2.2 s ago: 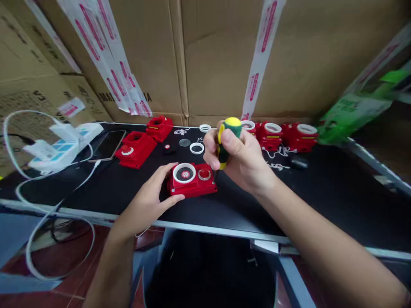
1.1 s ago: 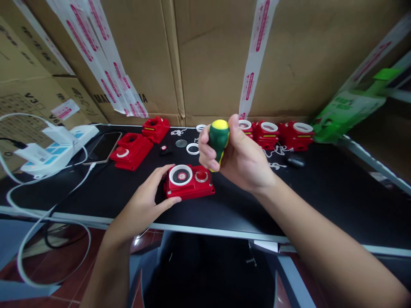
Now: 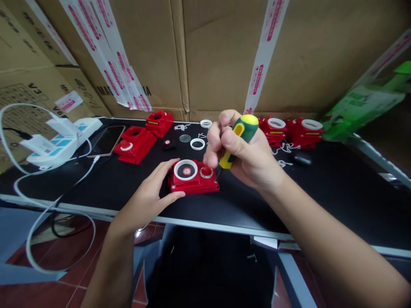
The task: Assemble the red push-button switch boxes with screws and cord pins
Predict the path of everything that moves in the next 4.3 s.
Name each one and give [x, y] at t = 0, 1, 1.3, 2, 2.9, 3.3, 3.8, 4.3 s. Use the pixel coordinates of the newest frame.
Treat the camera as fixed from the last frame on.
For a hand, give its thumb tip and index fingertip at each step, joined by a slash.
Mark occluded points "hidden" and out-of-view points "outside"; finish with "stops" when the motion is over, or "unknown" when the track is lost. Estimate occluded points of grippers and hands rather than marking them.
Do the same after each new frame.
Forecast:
green and yellow screwdriver: [234, 147] [222, 150] [226, 148] [222, 150] [230, 144] [231, 145] [219, 150] [221, 146]
left hand: [183, 188]/[180, 160] [183, 188]/[180, 160] [183, 188]/[181, 161] [183, 189]/[181, 161] [179, 185]/[170, 182] [178, 184]/[173, 185] [180, 187]/[170, 190] [179, 185]/[167, 189]
right hand: [223, 133]/[220, 130] [241, 107]/[213, 132] [263, 80]/[212, 136] [254, 100]/[208, 135] [261, 78]/[222, 124] [273, 81]/[220, 129] [216, 126]/[208, 133] [223, 132]/[217, 115]

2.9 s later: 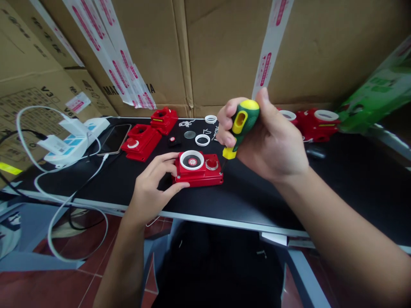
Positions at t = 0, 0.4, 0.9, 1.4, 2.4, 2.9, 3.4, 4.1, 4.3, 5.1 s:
green and yellow screwdriver: [238, 137] [238, 138] [225, 144] [228, 140] [234, 130] [257, 40] [207, 122] [209, 111] [227, 136] [232, 162]
left hand: [186, 181]/[176, 178] [185, 180]/[179, 181] [186, 183]/[177, 186] [185, 182]/[174, 185] [197, 198]/[182, 165] [191, 191]/[188, 168] [189, 183]/[184, 154] [189, 183]/[185, 155] stops
right hand: [271, 63]/[229, 117] [285, 64]/[227, 122] [222, 118]/[214, 127] [230, 124]/[223, 107] [220, 119]/[239, 105] [219, 37]/[236, 49] [205, 130]/[207, 125] [209, 119]/[208, 115] [219, 145]/[221, 144] [231, 162]/[220, 161]

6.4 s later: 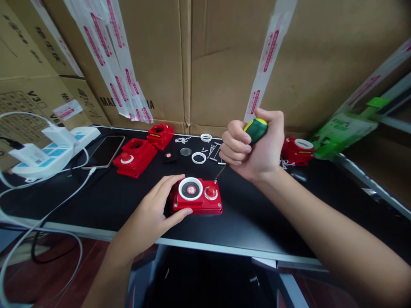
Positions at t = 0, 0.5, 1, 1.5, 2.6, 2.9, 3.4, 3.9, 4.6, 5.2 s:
green and yellow screwdriver: [245, 141] [249, 146] [246, 150] [249, 157] [231, 147] [228, 150] stops
right hand: [273, 84]/[254, 142] [274, 103]/[258, 147] [279, 101]/[252, 154] [281, 109]/[254, 166] [247, 108]/[222, 140] [243, 121]/[224, 134] [244, 113]/[229, 136] [244, 121]/[233, 139] [243, 124]/[230, 139] [245, 125]/[231, 140]

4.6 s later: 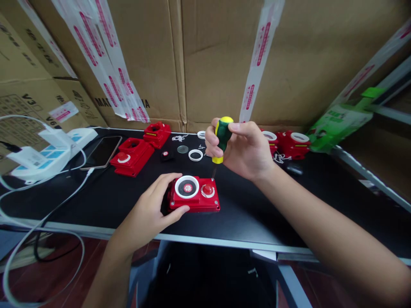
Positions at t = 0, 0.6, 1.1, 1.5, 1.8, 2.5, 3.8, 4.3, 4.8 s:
right hand: [231, 118]/[221, 134] [233, 119]/[222, 134] [236, 111]/[214, 132] [229, 120]/[217, 131] [237, 102]/[220, 131] [243, 93]/[221, 133] [221, 125]/[221, 142] [248, 94]/[222, 142] [250, 96]/[216, 139]

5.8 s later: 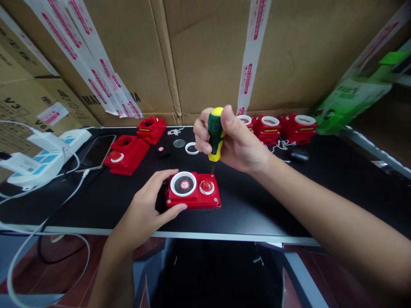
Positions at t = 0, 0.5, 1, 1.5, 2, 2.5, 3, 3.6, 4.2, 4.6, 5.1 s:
red switch box with white ring and button: [193, 190] [194, 190] [194, 191] [194, 191] [194, 191] [192, 191] [192, 190] [191, 190] [193, 192] [194, 193] [201, 201]
left hand: [183, 200]/[178, 174] [183, 200]/[177, 173] [183, 201]/[177, 173] [182, 201]/[178, 173] [181, 201]/[178, 174] [183, 202]/[178, 175] [181, 200]/[176, 173] [182, 199]/[176, 173] [183, 202]/[177, 175] [186, 205]/[178, 178] [193, 214]/[182, 190]
right hand: [227, 88]/[211, 130] [233, 72]/[209, 134] [241, 67]/[206, 139] [233, 79]/[206, 137] [231, 85]/[201, 131] [224, 113]/[202, 129] [223, 121]/[199, 122] [213, 116]/[202, 120] [212, 128]/[205, 127] [204, 130]/[221, 131] [203, 128]/[220, 134]

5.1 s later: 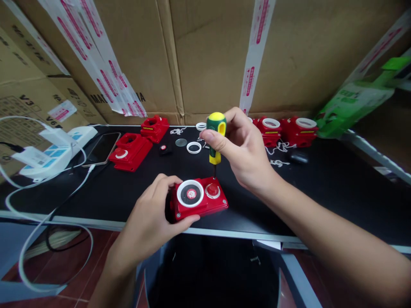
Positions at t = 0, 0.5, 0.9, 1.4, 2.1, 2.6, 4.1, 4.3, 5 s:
red switch box with white ring and button: [200, 198] [211, 200] [209, 195] [183, 182] [173, 178] [173, 176] [165, 172] [163, 171] [154, 171]
green and yellow screwdriver: [216, 142] [221, 139] [216, 141] [213, 150] [214, 164] stops
short white cord: [177, 131] [177, 131] [177, 131] [177, 131] [177, 131] [177, 131] [176, 126] [188, 102] [202, 187]
small silver screw: [215, 179] [217, 174] [216, 171] [200, 167] [192, 167] [190, 164] [181, 159] [179, 158] [170, 156]
left hand: [192, 209]/[182, 186] [209, 209]/[191, 192] [208, 208]/[193, 187] [174, 191]/[169, 167] [162, 188]/[161, 163] [163, 186]/[159, 162] [144, 182]/[149, 158] [140, 182]/[145, 156] [212, 181]/[213, 182]
right hand: [202, 127]/[219, 133] [205, 127]/[229, 130] [198, 140]/[214, 129] [207, 155]/[208, 149] [215, 140]/[224, 144] [261, 124]/[250, 130] [188, 127]/[189, 123] [200, 99]/[199, 98] [209, 169]/[210, 169]

